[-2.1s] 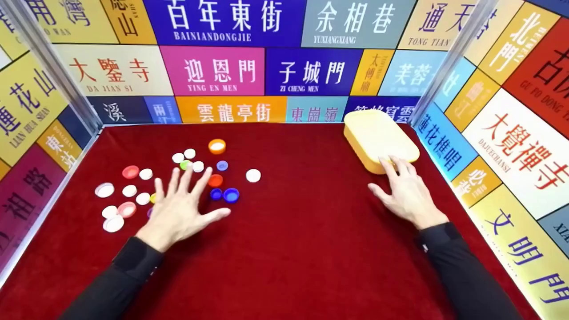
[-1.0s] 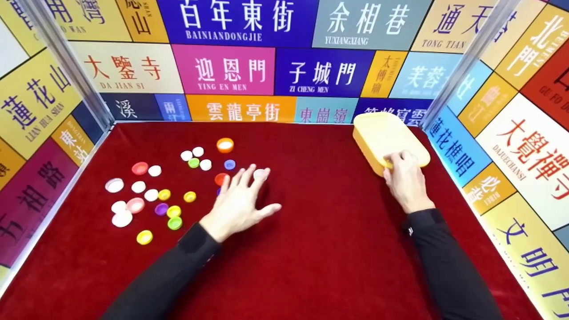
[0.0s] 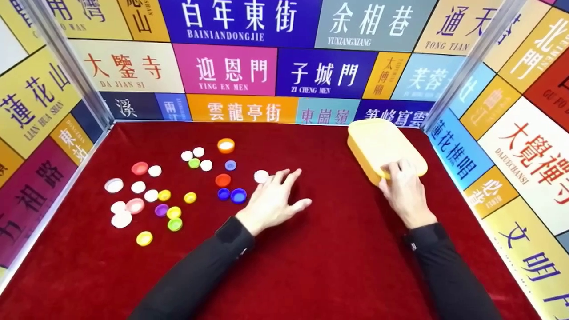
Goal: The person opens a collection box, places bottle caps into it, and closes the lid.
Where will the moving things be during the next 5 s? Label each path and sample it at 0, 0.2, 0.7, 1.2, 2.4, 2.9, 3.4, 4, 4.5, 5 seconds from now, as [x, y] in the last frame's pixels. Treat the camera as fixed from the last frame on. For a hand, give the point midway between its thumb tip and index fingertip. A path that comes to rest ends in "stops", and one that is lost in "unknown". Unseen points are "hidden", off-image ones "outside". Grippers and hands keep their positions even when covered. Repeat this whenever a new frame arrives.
yellow plastic box: [382, 156] [380, 158] [374, 163] [369, 168] [350, 180] [346, 183] [342, 188] [335, 197] [326, 208] [320, 215]
yellow plastic lid: [388, 148] [385, 149] [379, 154] [373, 160] [353, 171] [349, 174] [344, 181] [335, 191] [326, 204] [320, 211]
left hand: [309, 181] [313, 180] [320, 175] [327, 166] [318, 151] [312, 159] [308, 174] [300, 186] [285, 196] [280, 201]
right hand: [390, 171] [389, 173] [385, 180] [383, 188] [379, 201] [381, 196] [389, 177] [382, 176] [372, 186] [366, 194]

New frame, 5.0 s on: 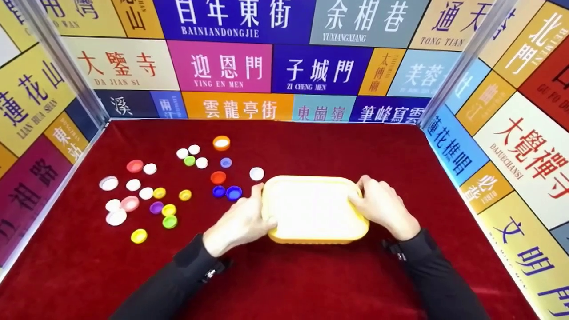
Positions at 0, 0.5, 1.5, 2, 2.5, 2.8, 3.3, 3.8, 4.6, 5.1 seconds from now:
yellow plastic lid: [315, 207] [314, 207] [312, 207] [312, 208] [312, 206] [313, 201] [312, 191] [310, 184] [331, 146] [376, 134]
left hand: [275, 198] [273, 197] [273, 193] [273, 192] [272, 188] [270, 186] [273, 195] stops
right hand: [361, 190] [358, 187] [321, 223] [325, 233] [326, 231] [329, 217] [338, 196] [344, 189] [365, 166] [391, 152]

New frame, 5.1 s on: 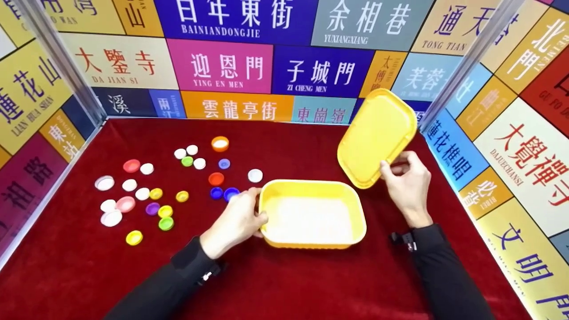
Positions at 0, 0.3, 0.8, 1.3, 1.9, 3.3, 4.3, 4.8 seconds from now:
yellow plastic lid: [377, 138] [383, 138] [387, 154] [381, 164] stops
left hand: [272, 200] [272, 200] [273, 201] [273, 201] [272, 200] [272, 199] [243, 191] [251, 187]
right hand: [391, 156] [395, 156] [399, 162] [394, 172] [375, 171] [356, 204] stops

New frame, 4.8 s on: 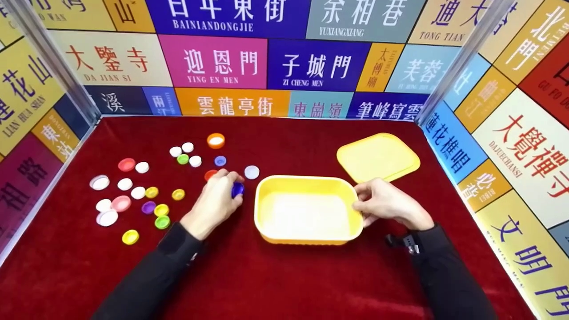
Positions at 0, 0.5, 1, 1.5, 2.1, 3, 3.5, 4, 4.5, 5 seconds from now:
dark blue bottle cap: [236, 189] [248, 184] [268, 191] [284, 204] stops
translucent white bottle cap: [252, 172] [252, 172] [252, 172] [252, 172] [252, 172] [252, 173] [252, 176] [252, 171] [264, 168] [298, 181]
left hand: [248, 184] [261, 178] [280, 188] [297, 200] [296, 186] [265, 171] [263, 173] [264, 168] [277, 165] [310, 179]

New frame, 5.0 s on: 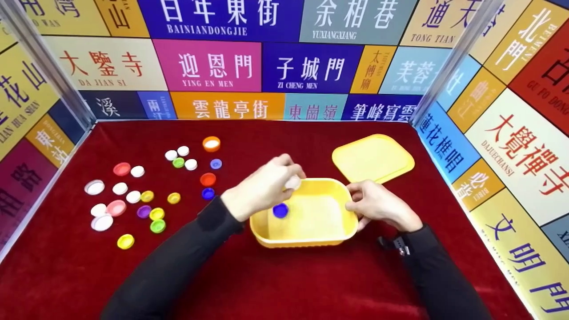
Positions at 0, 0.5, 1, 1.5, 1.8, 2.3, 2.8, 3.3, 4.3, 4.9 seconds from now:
translucent white bottle cap: [293, 182] [311, 200] [311, 205] [312, 210] stops
orange bottle cap with white liner: [211, 143] [211, 143] [211, 143] [211, 143] [211, 143] [211, 143] [212, 143] [213, 142] [219, 147] [237, 158]
left hand: [304, 181] [320, 199] [322, 206] [323, 203] [319, 191] [291, 158] [246, 138] [222, 139] [228, 143] [247, 152]

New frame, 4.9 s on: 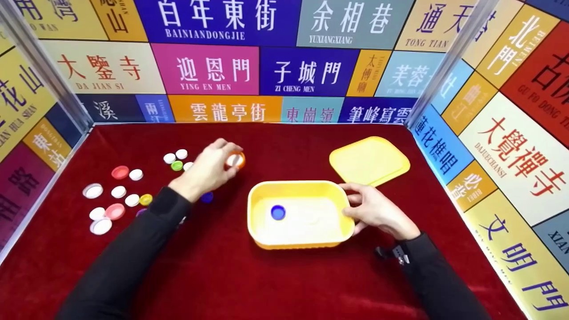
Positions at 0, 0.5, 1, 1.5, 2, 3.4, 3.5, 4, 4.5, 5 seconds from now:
orange bottle cap with white liner: [236, 161] [265, 182] [286, 209] [295, 224] stops
left hand: [245, 156] [275, 180] [295, 206] [306, 221] [305, 218] [248, 157] [241, 157] [227, 158] [226, 162] [226, 163]

